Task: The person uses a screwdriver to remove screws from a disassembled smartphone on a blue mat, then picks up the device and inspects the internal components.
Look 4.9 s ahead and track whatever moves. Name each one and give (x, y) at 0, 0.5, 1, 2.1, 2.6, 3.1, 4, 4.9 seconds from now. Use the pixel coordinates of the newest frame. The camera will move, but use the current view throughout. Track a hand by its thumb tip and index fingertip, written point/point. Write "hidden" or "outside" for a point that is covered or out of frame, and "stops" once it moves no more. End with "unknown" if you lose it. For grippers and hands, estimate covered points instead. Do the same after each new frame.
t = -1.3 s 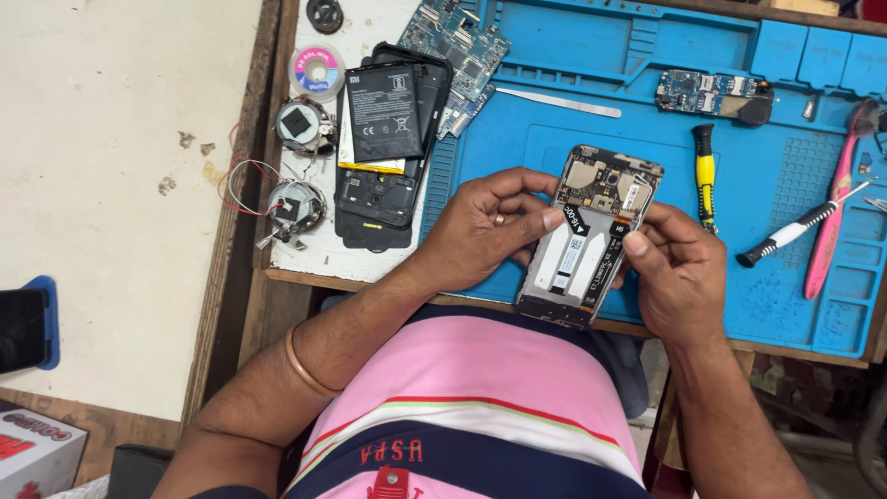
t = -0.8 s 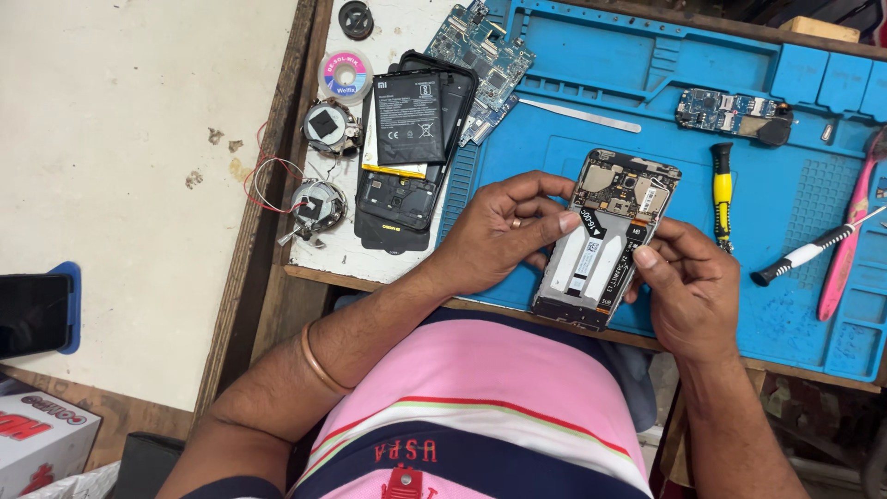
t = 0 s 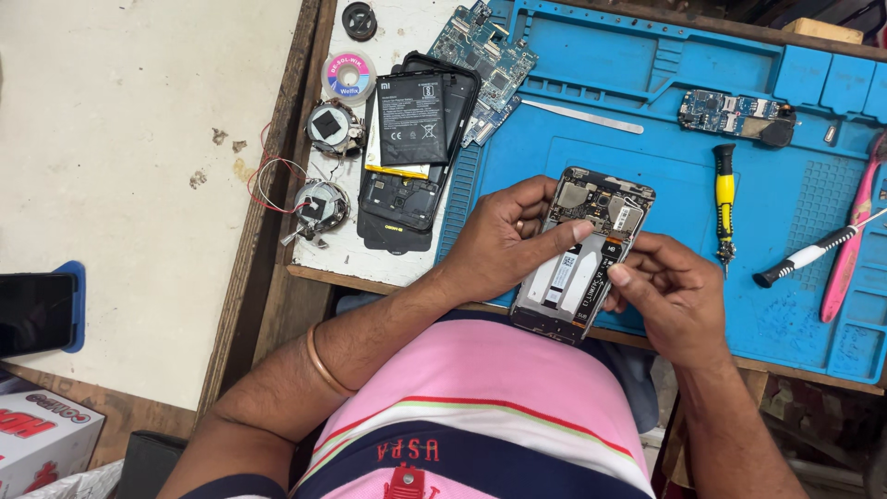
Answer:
disassembled smartphone: (583, 255) (582, 257) (584, 256) (570, 257) (575, 251) (576, 246) (574, 249) (592, 221)
left hand: (580, 234)/(582, 215) (579, 235)/(593, 204) (581, 237)/(598, 200) (577, 252)/(575, 150) (586, 245)/(578, 138) (572, 239)/(570, 136) (568, 238)/(569, 133) (575, 220)/(568, 119)
right hand: (618, 271)/(612, 239) (619, 266)/(613, 235) (621, 266)/(616, 232) (609, 259)/(604, 225) (617, 259)/(614, 218) (729, 252)/(778, 206) outside/(848, 253) outside/(881, 243)

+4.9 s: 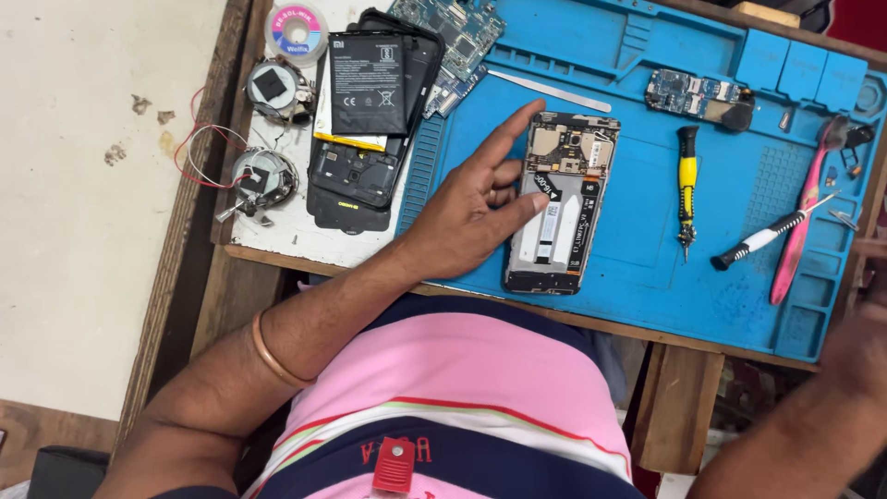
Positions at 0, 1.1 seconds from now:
right hand: (824, 241)/(816, 228) (813, 257)/(795, 266)

